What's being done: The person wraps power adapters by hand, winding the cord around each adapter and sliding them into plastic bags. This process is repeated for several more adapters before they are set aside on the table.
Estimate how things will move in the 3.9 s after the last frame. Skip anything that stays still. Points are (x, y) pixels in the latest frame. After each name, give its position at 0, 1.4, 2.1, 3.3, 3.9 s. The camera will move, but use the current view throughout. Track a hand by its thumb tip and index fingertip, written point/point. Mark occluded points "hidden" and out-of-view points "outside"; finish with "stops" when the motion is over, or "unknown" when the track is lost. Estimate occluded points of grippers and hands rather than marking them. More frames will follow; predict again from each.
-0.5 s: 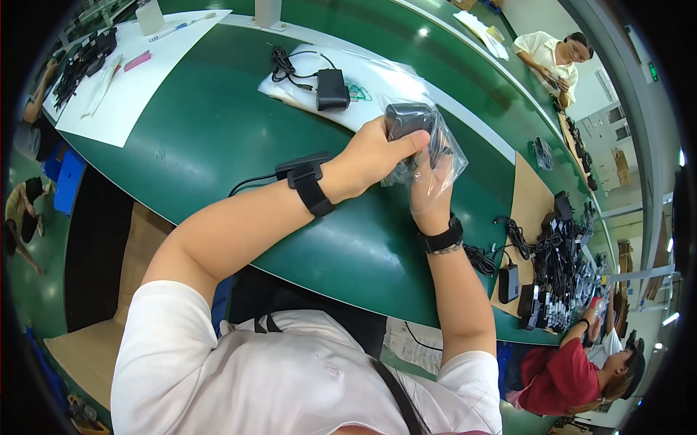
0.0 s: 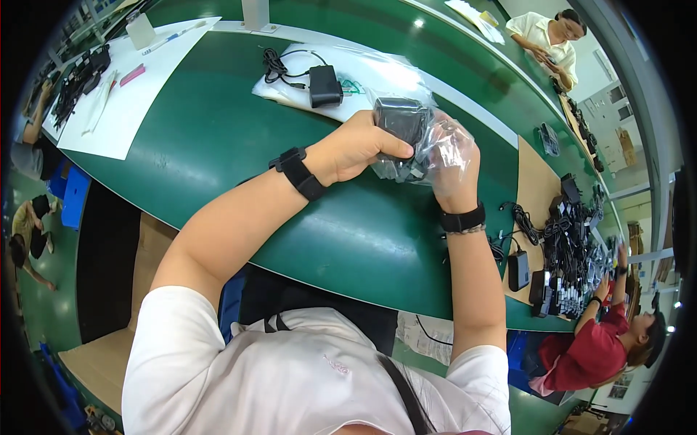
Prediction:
black power adapter with wound cord: (401, 128) (397, 112) (413, 141) (451, 61) (570, 68)
clear plastic bag: (427, 144) (423, 110) (426, 118) (454, 58) (570, 66)
left hand: (411, 149)/(420, 129) (416, 137)/(419, 110) (404, 117)/(394, 127) (335, 78)/(333, 74) unknown
right hand: (438, 125)/(426, 125) (451, 111)/(417, 101) (441, 114)/(416, 116) (450, 68)/(453, 56) (589, 425)/(599, 374)

